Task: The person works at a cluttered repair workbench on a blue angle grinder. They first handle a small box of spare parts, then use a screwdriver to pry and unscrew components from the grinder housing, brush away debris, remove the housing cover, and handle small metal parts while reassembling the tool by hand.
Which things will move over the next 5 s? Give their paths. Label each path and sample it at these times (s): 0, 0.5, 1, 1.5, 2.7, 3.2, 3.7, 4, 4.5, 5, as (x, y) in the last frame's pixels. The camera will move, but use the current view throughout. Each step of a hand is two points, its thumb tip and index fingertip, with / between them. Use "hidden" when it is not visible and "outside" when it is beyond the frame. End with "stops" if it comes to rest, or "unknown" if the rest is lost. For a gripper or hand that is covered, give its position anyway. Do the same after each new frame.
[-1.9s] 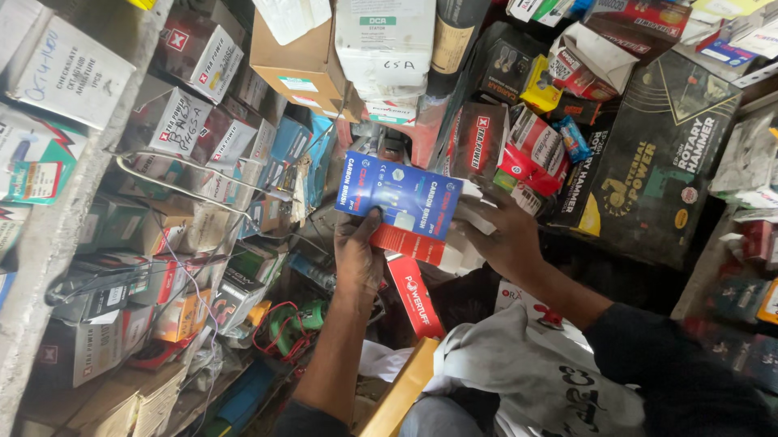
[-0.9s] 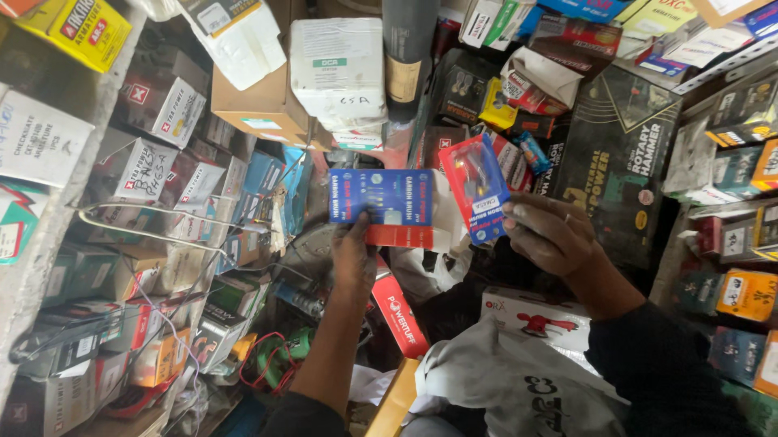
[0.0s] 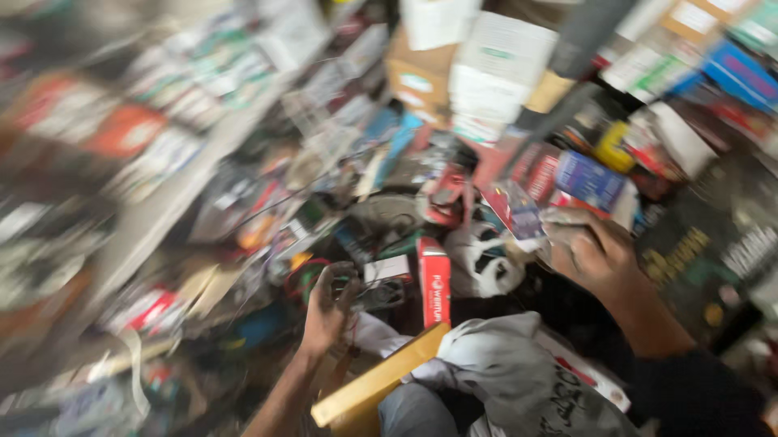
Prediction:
small red and blue blister pack: (515, 214) outside outside outside outside outside outside outside outside outside
left hand: (359, 281)/(355, 267) outside outside outside outside outside outside outside outside outside
right hand: (554, 229)/(559, 234) (238, 430)/(236, 421) outside outside outside outside outside outside outside outside

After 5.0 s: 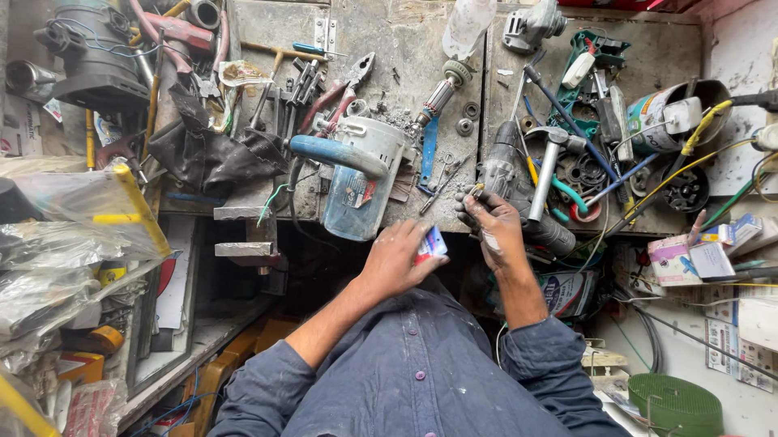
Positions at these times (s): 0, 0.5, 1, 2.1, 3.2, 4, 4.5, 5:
blue and grey power tool (grinder): (359, 174) (359, 174) (359, 174) (361, 171) (366, 144) (367, 143) stops
screwdriver with green handle and yellow shaft: hidden hidden hidden hidden (345, 233) (342, 227) (449, 298) (476, 134)
small carbon brush with spring and brass end: (477, 191) (453, 204) (468, 245) (445, 221) (454, 207) hidden hidden hidden
left hand: (442, 262)/(427, 227) (425, 227)/(422, 205) (446, 209)/(447, 200) (377, 228)/(365, 201) (396, 181)/(399, 128) (396, 189)/(408, 133) (402, 192)/(417, 140) (397, 192)/(417, 144)
right hand: (469, 198)/(465, 192) (449, 212)/(444, 207) (463, 240)/(457, 232) (445, 224)/(441, 213) (442, 208)/(453, 197) (326, 246)/(352, 247) (463, 341)/(469, 346) (456, 165)/(472, 182)

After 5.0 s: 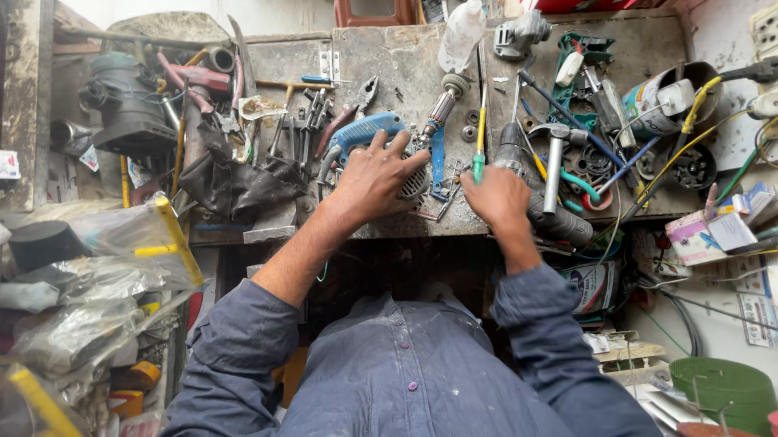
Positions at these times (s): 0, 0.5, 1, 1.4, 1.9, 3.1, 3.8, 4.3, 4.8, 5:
left hand: (411, 203)/(426, 155) (409, 201)/(415, 154) (407, 203)/(412, 152) (406, 205)/(410, 152) (408, 209)/(413, 154) (411, 208)/(412, 156) stops
right hand: (464, 173)/(481, 187) (452, 168)/(463, 182) (425, 189)/(434, 180) (426, 187)/(438, 183) (435, 194)/(440, 183) (427, 198)/(438, 184) (421, 193)/(435, 177) (476, 156)/(476, 149) (456, 178)/(458, 172) (442, 200)/(443, 189)

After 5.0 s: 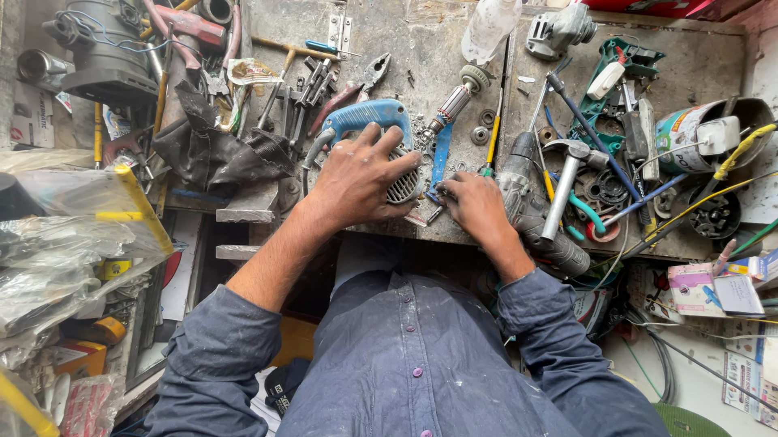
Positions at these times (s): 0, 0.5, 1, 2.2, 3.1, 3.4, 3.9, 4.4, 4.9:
small black brush cap: hidden hidden hidden hidden hidden (437, 207) (423, 199) stops
right hand: (441, 200)/(444, 188) (480, 172)/(486, 163) (487, 249)/(517, 185) (494, 176)/(491, 159) (478, 183)/(473, 168) (443, 213)/(441, 200) (425, 206)/(429, 192) (428, 199)/(428, 190) (425, 199)/(427, 188)

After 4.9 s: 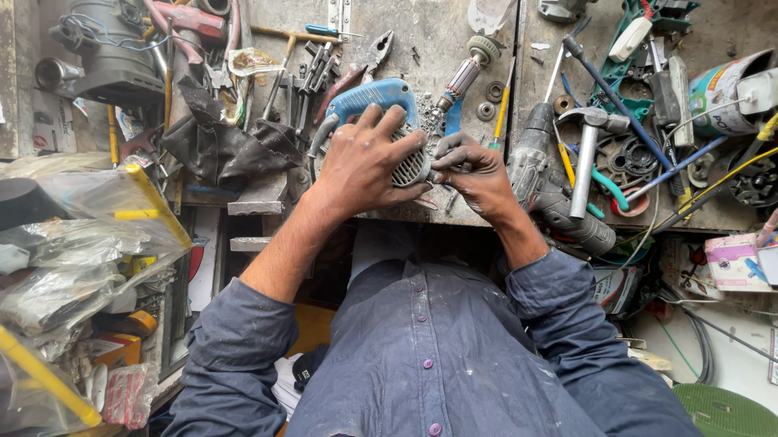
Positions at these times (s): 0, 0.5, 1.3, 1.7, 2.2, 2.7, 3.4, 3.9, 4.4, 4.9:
screwdriver with green handle and yellow shaft: (498, 126) (498, 126) (498, 126) (513, 96) (507, 109) (501, 200) stops
left hand: (421, 191)/(419, 138) (423, 188)/(418, 132) (421, 185)/(427, 166) (423, 183)/(429, 157) stops
right hand: (437, 180)/(438, 168) (429, 169)/(430, 159) (437, 183)/(434, 166) (494, 124)/(505, 99) (494, 120)/(521, 101) (507, 213)/(502, 191) (507, 214)/(501, 191) (522, 217)/(511, 194) (498, 200)/(503, 194) (486, 198)/(495, 192)

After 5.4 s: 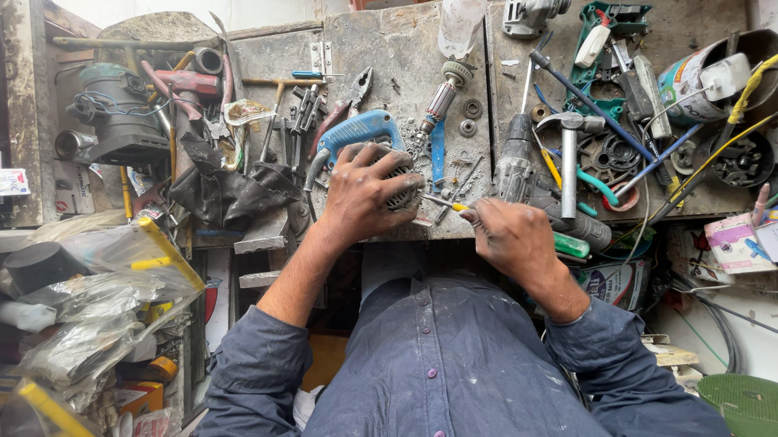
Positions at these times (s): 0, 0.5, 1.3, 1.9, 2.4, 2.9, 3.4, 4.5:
blue and grey power tool (grinder): (371, 159) (371, 159) (371, 160) (371, 160) (366, 168) (357, 169) (350, 189) (349, 214)
screwdriver with green handle and yellow shaft: (486, 216) (485, 215) (485, 210) (483, 216) (448, 228) (454, 120) (392, 114) (439, 164)
left hand: (415, 211)/(419, 182) (416, 210)/(418, 179) (416, 213)/(420, 181) (411, 219)/(420, 179) (383, 212)/(404, 170) (366, 193)/(312, 137) (350, 182)/(316, 159) (378, 250)/(356, 196)
right hand: (467, 215)/(478, 214) (464, 212)/(476, 212) (467, 208)/(464, 199) (463, 215)/(460, 201) (436, 228)/(421, 209) (418, 129)/(414, 119) (374, 132)/(367, 128) (408, 172)/(416, 166)

